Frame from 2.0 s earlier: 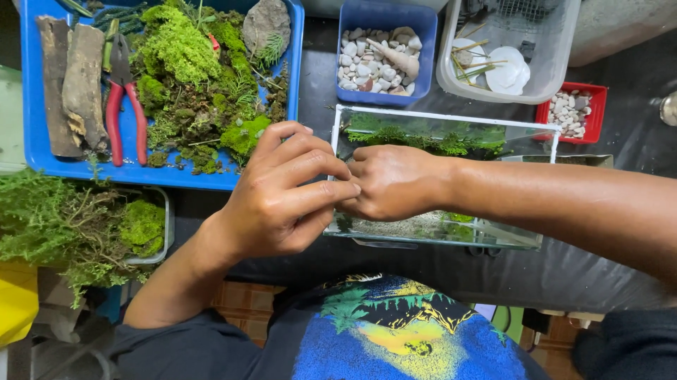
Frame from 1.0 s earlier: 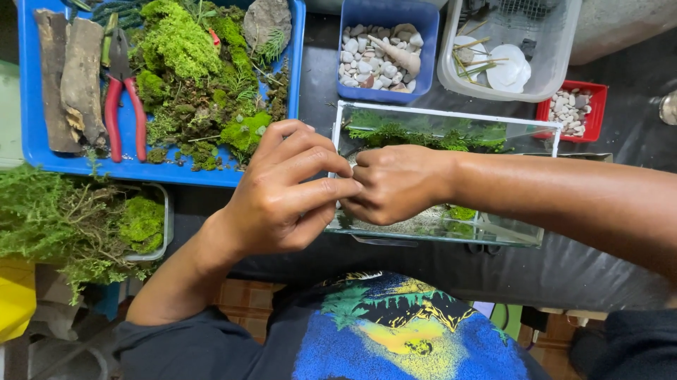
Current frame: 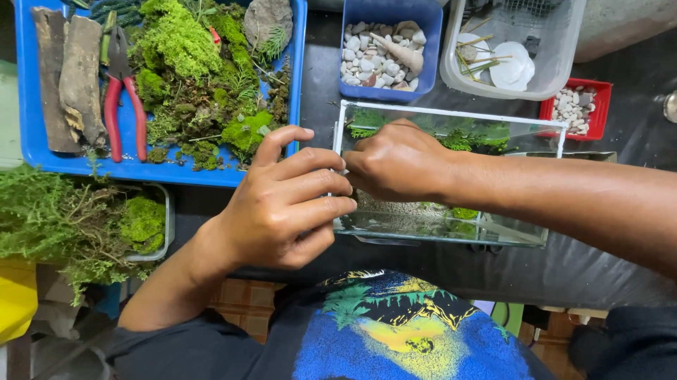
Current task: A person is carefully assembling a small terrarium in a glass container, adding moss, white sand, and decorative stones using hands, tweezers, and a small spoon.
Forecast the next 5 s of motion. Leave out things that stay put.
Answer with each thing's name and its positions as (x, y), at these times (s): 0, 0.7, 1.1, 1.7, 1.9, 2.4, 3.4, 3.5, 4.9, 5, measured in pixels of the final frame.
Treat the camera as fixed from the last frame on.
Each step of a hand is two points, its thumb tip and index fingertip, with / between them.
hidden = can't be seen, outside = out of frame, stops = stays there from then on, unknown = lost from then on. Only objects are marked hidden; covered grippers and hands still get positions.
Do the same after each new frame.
left hand: (332, 205)/(346, 210) (363, 238)/(332, 227) (374, 275)/(316, 228) (350, 265)/(315, 224) (348, 264)/(312, 225) (346, 262)/(315, 227) (341, 255)/(337, 189) (341, 255)/(335, 189) (398, 224)/(396, 209) (402, 223)/(399, 211)
right hand: (347, 171)/(369, 169) (374, 180)/(375, 185) (375, 183)/(356, 184) (403, 181)/(370, 177) (404, 184)/(371, 179) (400, 185)/(363, 177) (397, 182)/(366, 173) (398, 181)/(368, 174) (461, 225)/(444, 189) (475, 226)/(464, 195)

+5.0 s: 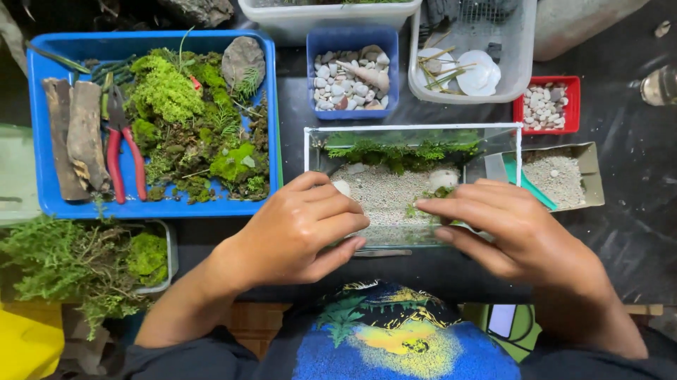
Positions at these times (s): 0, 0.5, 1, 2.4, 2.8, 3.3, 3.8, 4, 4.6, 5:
white scallop shell: (478, 72) (478, 72) (478, 72) (478, 72) (478, 72) (478, 72) (478, 72) (478, 72) (477, 71) (492, 50)
left hand: (365, 238)/(363, 226) (373, 235)/(371, 229) (364, 234)/(367, 232) (371, 201)/(367, 210) (383, 201)/(385, 203) (391, 235)/(388, 225) (392, 234)/(386, 223) (392, 233)/(387, 222) stops
right hand: (436, 234)/(421, 205) (592, 206)/(608, 203) (534, 190)/(537, 181) (535, 178)/(539, 173) (542, 176)/(542, 173) (558, 103)/(554, 99) (493, 60)/(473, 41) (498, 70)/(483, 63) (495, 58)/(498, 58) (509, 41)/(507, 31)

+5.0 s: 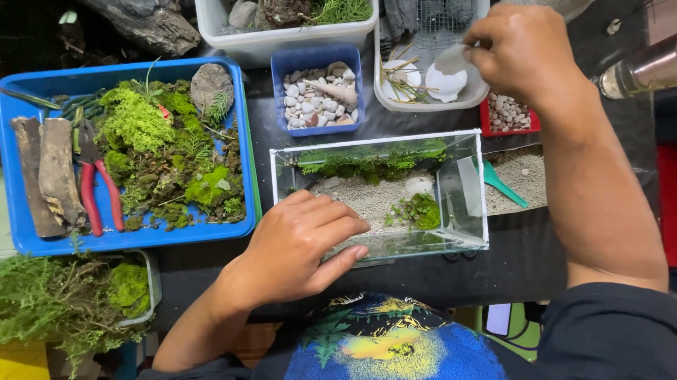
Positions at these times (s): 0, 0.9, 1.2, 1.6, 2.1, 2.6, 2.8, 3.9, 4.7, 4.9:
white scallop shell: (453, 59) (465, 158) (462, 152) (459, 167) (435, 183) hidden hidden hidden (439, 191) (439, 191)
left hand: (367, 248)/(363, 232) (279, 208)/(289, 200) (306, 212)/(315, 198) (373, 215)/(383, 194) (396, 181)/(415, 158) (363, 200)/(372, 204) (359, 213)/(368, 214) (370, 221)/(372, 210) (382, 221)/(391, 218) (388, 217)/(400, 217)
right hand: (468, 49)/(466, 40) (487, 181)/(490, 152) (480, 177)/(482, 149) (473, 190)/(467, 165) (456, 182)/(444, 176) (454, 184)/(447, 193) (430, 192)/(435, 203) (429, 184)/(432, 188) (532, 140)/(520, 144) (527, 155)/(520, 155)

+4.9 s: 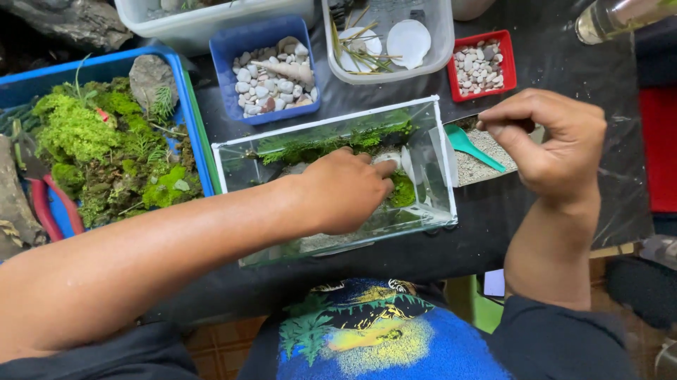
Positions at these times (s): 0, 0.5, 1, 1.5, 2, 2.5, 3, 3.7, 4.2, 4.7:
left hand: (358, 197)/(372, 196) (362, 194)/(381, 188) (370, 189)/(391, 180) (362, 175)/(381, 158) (372, 188)/(400, 152) (378, 192)/(399, 150) (378, 190)/(401, 151) (376, 191)/(402, 152) (376, 190)/(401, 153) (372, 177)/(398, 158)
right hand: (491, 116)/(483, 117) (477, 124)/(468, 123) (470, 122)/(463, 122) (408, 261)/(414, 203) (390, 269)/(391, 184) (396, 268)/(393, 181) (403, 264)/(394, 184) (411, 260)/(396, 187) (410, 261)/(389, 191) (369, 263)/(355, 245)

